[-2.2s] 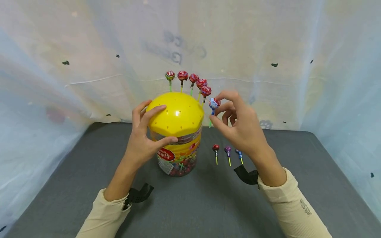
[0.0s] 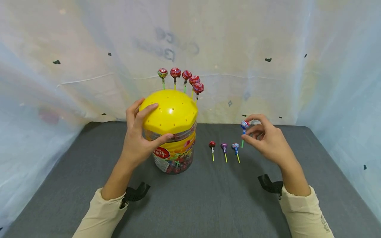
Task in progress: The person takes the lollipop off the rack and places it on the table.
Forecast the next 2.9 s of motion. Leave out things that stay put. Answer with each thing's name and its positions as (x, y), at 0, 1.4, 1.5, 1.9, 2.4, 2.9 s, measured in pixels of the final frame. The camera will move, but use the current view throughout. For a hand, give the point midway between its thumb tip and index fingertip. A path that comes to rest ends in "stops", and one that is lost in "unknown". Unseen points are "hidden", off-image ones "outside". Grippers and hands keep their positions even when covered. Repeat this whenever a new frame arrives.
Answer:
blue lollipop with green stick: (244, 130) (247, 147) (247, 147) (246, 149) (247, 149) (246, 143)
right hand: (242, 130) (244, 146) (244, 146) (243, 149) (243, 148) (244, 143)

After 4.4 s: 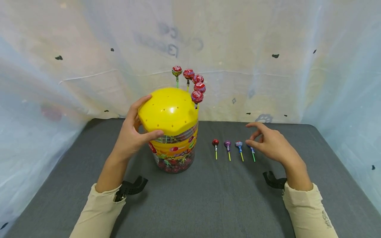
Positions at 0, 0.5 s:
left hand: (153, 113) (162, 118)

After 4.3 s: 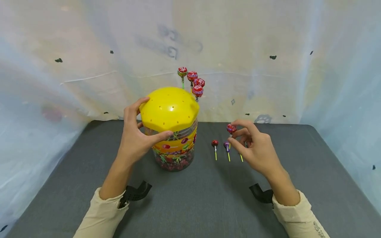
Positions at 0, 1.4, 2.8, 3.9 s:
red lollipop with yellow stick: (231, 132) (259, 128) (261, 143) (261, 147)
right hand: (229, 133) (256, 127) (258, 143) (258, 146)

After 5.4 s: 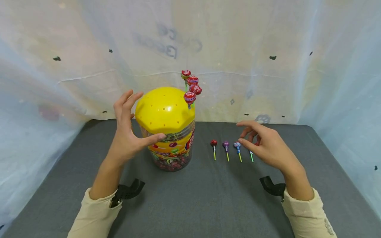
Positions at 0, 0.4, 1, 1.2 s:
left hand: (150, 112) (164, 118) (162, 116) (161, 117)
right hand: (236, 134) (231, 139) (200, 118) (190, 108)

